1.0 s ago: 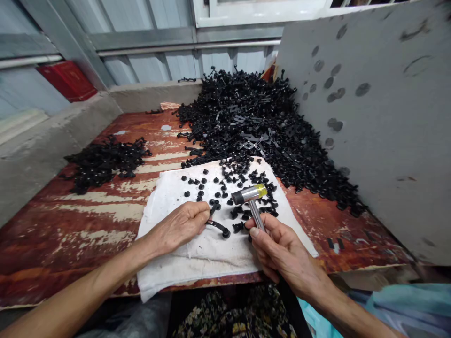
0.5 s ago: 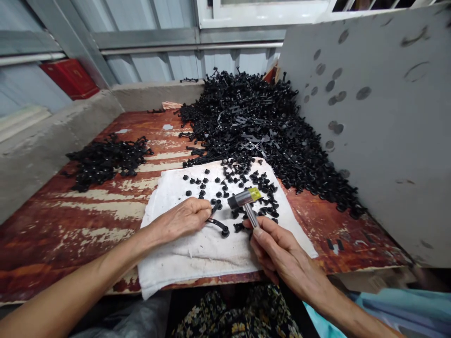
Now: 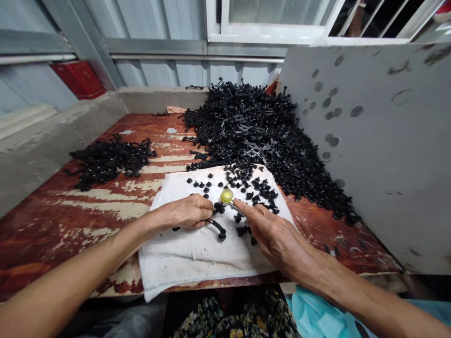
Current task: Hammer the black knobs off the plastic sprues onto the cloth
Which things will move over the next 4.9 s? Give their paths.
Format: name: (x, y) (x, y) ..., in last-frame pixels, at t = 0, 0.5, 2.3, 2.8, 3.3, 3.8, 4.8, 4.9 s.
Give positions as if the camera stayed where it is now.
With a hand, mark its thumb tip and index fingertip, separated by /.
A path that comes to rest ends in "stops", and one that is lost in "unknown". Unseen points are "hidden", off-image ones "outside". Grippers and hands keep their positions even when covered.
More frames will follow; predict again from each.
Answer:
small hammer with yellow and black tips: (234, 206) (236, 197) hidden hidden (296, 210) stops
left hand: (215, 218)/(200, 221) (213, 219)/(200, 223) (192, 230)/(202, 234) (241, 245)/(253, 235) (186, 244)/(197, 241) (190, 230)/(197, 229) (196, 210)/(202, 216) (198, 213)/(207, 220)

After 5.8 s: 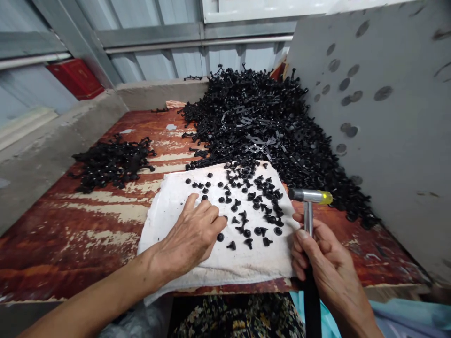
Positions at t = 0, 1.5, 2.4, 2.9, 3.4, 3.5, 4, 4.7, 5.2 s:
left hand: (211, 222)/(215, 233) (233, 227)/(230, 235) (248, 213)/(249, 219) (245, 205)/(244, 210) (237, 225)/(240, 237) (237, 221)/(235, 233) (246, 223)/(255, 233) (242, 231)/(245, 243) (264, 227)/(261, 234)

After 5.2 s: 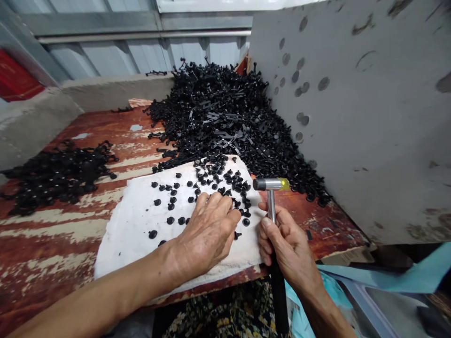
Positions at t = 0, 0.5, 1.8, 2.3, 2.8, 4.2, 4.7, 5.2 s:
small hammer with yellow and black tips: (271, 205) (274, 205) hidden (276, 188) (272, 203) (191, 283) (171, 284) (170, 270)
branched black plastic sprue: hidden hidden hidden hidden hidden (143, 303) outside (116, 336)
left hand: (231, 222)/(230, 229) (226, 214)/(227, 223) (200, 130)/(194, 122) unknown

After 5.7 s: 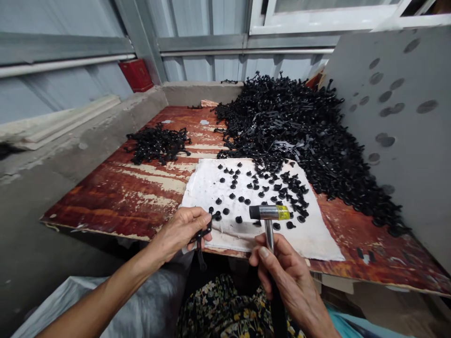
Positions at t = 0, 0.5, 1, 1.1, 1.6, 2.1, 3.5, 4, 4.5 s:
small hammer with yellow and black tips: (269, 233) (267, 237) (266, 238) (265, 237) (266, 237) (266, 236) (245, 212) (249, 211) (232, 220)
right hand: (259, 244)/(253, 243) (260, 249)/(251, 247) (258, 248)/(249, 247) (257, 249)/(250, 247) (259, 246)/(251, 246) (259, 246)/(251, 246) (260, 241)/(238, 205) (259, 237)/(238, 201) (255, 246)/(232, 213)

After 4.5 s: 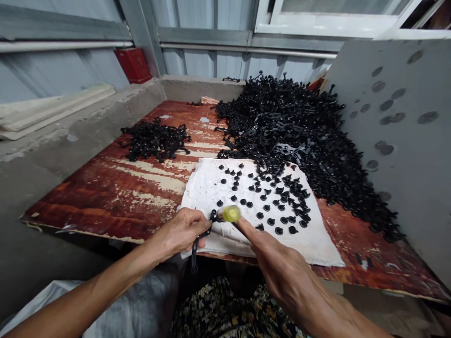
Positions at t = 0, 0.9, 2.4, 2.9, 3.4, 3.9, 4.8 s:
small hammer with yellow and black tips: (237, 223) (232, 196) (268, 207) (247, 199) (229, 194) (231, 198) (266, 222)
branched black plastic sprue: (199, 237) (217, 223) (210, 199) (209, 197) (208, 196) (209, 196) (218, 227)
left hand: (219, 220)/(205, 235) (225, 219)/(218, 221) (211, 194)/(207, 197) (213, 194)/(207, 192) (215, 195)/(209, 192) (215, 193)/(208, 193) (234, 223)/(222, 228)
right hand: (260, 252)/(237, 217) (232, 214)/(236, 224) (265, 220)/(266, 232) (264, 223)/(245, 195) (255, 213)/(233, 189) (254, 221)/(233, 194) (274, 231)/(261, 215)

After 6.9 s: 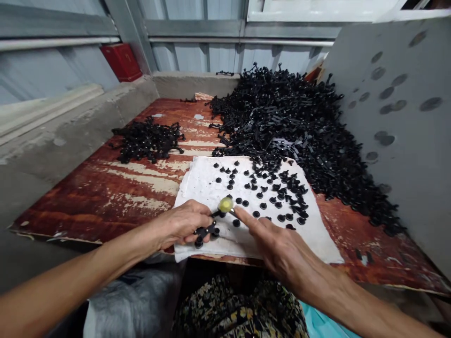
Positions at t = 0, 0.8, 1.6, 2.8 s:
small hammer with yellow and black tips: hidden (273, 212) (264, 225) (296, 223)
branched black plastic sprue: (206, 228) (233, 230) (240, 239) (233, 237)
left hand: (216, 224)/(211, 229) (219, 223)/(217, 236) (243, 238)/(231, 252) (238, 231)/(232, 243)

